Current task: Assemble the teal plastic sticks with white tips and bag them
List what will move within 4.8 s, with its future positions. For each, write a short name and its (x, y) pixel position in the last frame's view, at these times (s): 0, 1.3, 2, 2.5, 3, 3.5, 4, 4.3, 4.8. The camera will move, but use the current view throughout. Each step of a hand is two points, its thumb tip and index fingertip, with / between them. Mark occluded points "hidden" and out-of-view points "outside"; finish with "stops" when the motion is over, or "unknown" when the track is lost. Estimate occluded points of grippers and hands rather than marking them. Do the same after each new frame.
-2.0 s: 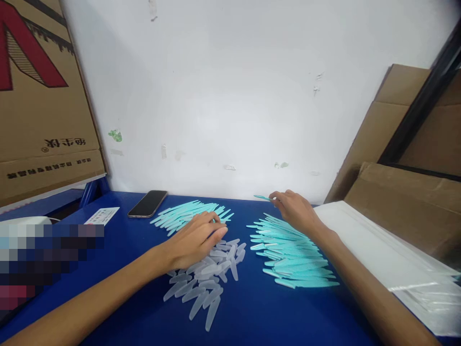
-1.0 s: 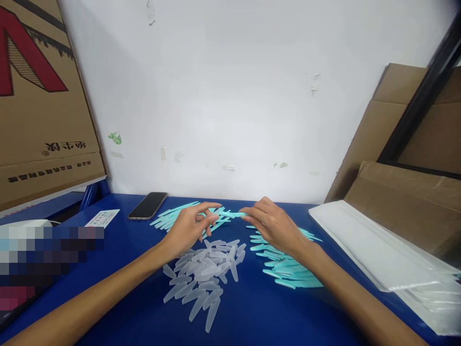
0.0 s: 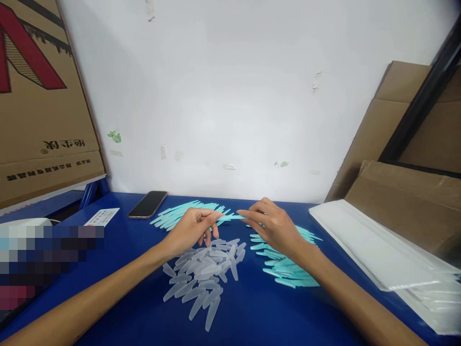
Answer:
teal plastic stick: (230, 217) (200, 209) hidden hidden hidden hidden hidden hidden hidden
teal plastic stick: hidden hidden hidden hidden (273, 216) (249, 208) (232, 223) (230, 225) (225, 232)
translucent white cap: hidden hidden hidden hidden (219, 242) (219, 223) (219, 222) (220, 224) hidden
left hand: (223, 215)/(221, 235) (198, 211)/(200, 213) (216, 235)/(217, 237) (217, 243)/(217, 247) (218, 242)/(217, 244) (216, 225)/(214, 226) (218, 224)/(218, 226) (220, 225)/(221, 226) (226, 233)/(226, 241)
right hand: (247, 221)/(238, 214) (262, 207)/(260, 208) (279, 219)/(279, 220) (280, 218)/(281, 219) (279, 218)/(279, 218) (254, 211)/(250, 208) (241, 227)/(235, 224) (239, 230)/(233, 226) (235, 240)/(223, 230)

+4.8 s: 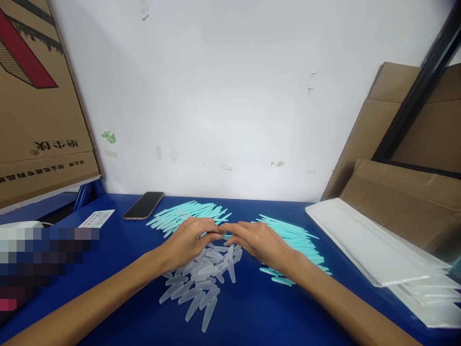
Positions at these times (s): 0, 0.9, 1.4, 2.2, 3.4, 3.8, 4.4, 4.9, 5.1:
teal plastic stick: (222, 232) (196, 209) hidden hidden hidden hidden hidden hidden hidden
teal plastic stick: hidden hidden (269, 216) (265, 211) (224, 224) (230, 213) (200, 214) hidden hidden
translucent white cap: hidden hidden hidden (230, 241) (230, 241) (230, 241) (230, 241) (229, 224) (225, 225)
left hand: (222, 233)/(222, 241) (195, 215)/(193, 217) (209, 241)/(210, 240) (210, 225)/(211, 227) (217, 224)/(224, 224) (212, 217)/(219, 214) (198, 218)/(196, 218) (209, 219)/(209, 217) (222, 229)/(222, 226)
right hand: (231, 240)/(220, 230) (277, 219)/(274, 218) (275, 217)/(274, 217) (271, 213)/(272, 211) (235, 229)/(228, 226) (247, 213)/(243, 211) (237, 238)/(234, 235) (234, 230)/(235, 227) (233, 230)/(232, 226)

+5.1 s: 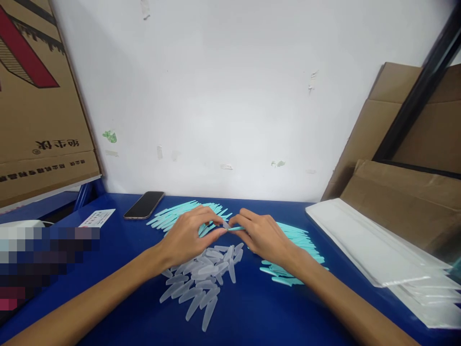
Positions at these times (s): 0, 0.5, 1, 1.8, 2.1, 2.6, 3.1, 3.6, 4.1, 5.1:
teal plastic stick: (235, 229) (238, 214) (229, 221) (228, 217) (227, 226) (215, 206) hidden hidden hidden hidden
translucent white cap: (225, 225) (212, 220) (218, 220) (216, 216) (215, 225) hidden hidden hidden hidden hidden
teal plastic stick: hidden hidden hidden hidden hidden hidden hidden hidden (269, 219) (244, 205)
translucent white cap: hidden hidden hidden hidden hidden hidden hidden (224, 250) (220, 243) (210, 214)
left hand: (223, 229)/(223, 226) (215, 215)/(214, 219) (218, 220)/(223, 220) (218, 216)/(220, 220) (219, 225)/(225, 228) (203, 210)/(205, 207) (201, 219)/(206, 215) (225, 250)/(227, 256) (221, 244)/(222, 248) (212, 216)/(216, 213)
right hand: (234, 230)/(232, 226) (238, 221)/(231, 210) (235, 225)/(234, 222) (239, 221)/(237, 220) (235, 228)/(234, 229) (265, 204)/(266, 206) (278, 220)/(275, 221) (274, 218)/(275, 220) (275, 217)/(275, 219) (254, 209)/(250, 203)

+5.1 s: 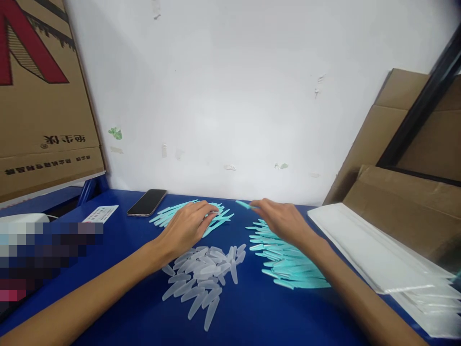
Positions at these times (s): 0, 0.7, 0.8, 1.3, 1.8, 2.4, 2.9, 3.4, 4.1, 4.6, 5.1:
teal plastic stick: (246, 206) (232, 221) (231, 224) (232, 217) (198, 209) hidden hidden hidden hidden hidden hidden
translucent white cap: (213, 213) (221, 220) (222, 224) hidden hidden hidden hidden hidden hidden hidden hidden
teal plastic stick: hidden hidden hidden hidden hidden (266, 222) (268, 219) (268, 212) (233, 224) (230, 225) (233, 213)
translucent white cap: hidden hidden hidden hidden hidden hidden (219, 252) (221, 247) (220, 223) (220, 225) (219, 216)
left hand: (216, 216)/(219, 213) (220, 222)/(226, 219) (222, 226)/(229, 222) (215, 222)/(222, 219) (193, 214)/(189, 220) (220, 243)/(219, 249) (219, 251)/(221, 253) (220, 245)/(217, 247) (218, 225)/(218, 227) (221, 227)/(223, 227) (216, 217)/(221, 214)
right hand: (257, 210)/(253, 204) (246, 225)/(242, 222) (243, 229)/(239, 224) (249, 217)/(243, 211) (274, 220)/(273, 221) (276, 224)/(274, 223) (275, 223)/(273, 222) (272, 215)/(272, 215) (245, 225)/(240, 223) (241, 228)/(235, 226) (249, 214)/(244, 212)

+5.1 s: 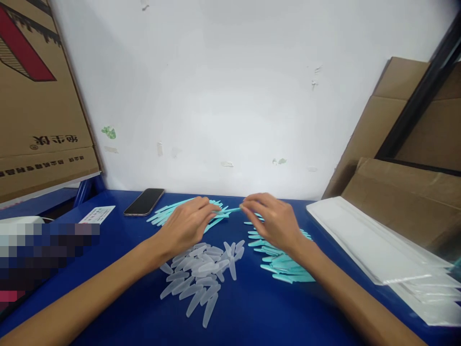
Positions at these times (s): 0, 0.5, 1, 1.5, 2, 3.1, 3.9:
teal plastic stick: (230, 210) (194, 204) hidden hidden hidden hidden hidden
teal plastic stick: hidden (260, 215) (258, 215) (258, 213) (255, 204) (233, 224) (231, 219)
translucent white cap: hidden hidden hidden (227, 249) (224, 239) (219, 224) (219, 218)
left hand: (213, 215)/(219, 212) (192, 208)/(191, 212) (217, 231)/(223, 233) (223, 246)/(226, 250) (221, 239)/(220, 243) (211, 222)/(214, 228) (215, 219)/(214, 218)
right hand: (246, 211)/(242, 209) (266, 210)/(266, 211) (264, 214)/(265, 219) (265, 213)/(265, 217) (262, 205)/(260, 205) (243, 223)/(240, 226) (241, 223)/(237, 222)

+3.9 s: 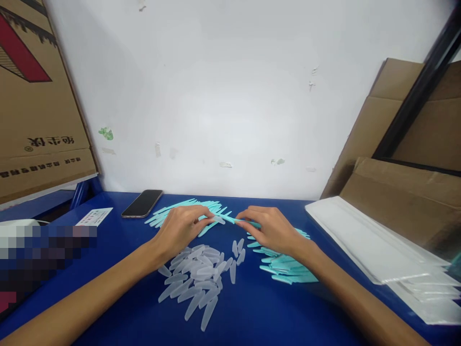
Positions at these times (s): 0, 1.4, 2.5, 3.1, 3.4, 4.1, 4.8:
teal plastic stick: hidden hidden (264, 214) (253, 201) (234, 217) (229, 222) (229, 214)
translucent white cap: hidden hidden (225, 245) (218, 233) (214, 221) (218, 221) (215, 216)
left hand: (214, 220)/(213, 219) (215, 216)/(216, 211) (220, 243)/(228, 243) (213, 233)/(210, 236) (212, 222)/(210, 227) (217, 221)/(220, 223) (212, 217)/(215, 217)
right hand: (240, 224)/(236, 223) (248, 211)/(243, 211) (269, 214)/(271, 216) (258, 205)/(257, 203) (244, 219)/(240, 217) (240, 225)/(235, 222) (241, 216)/(236, 205)

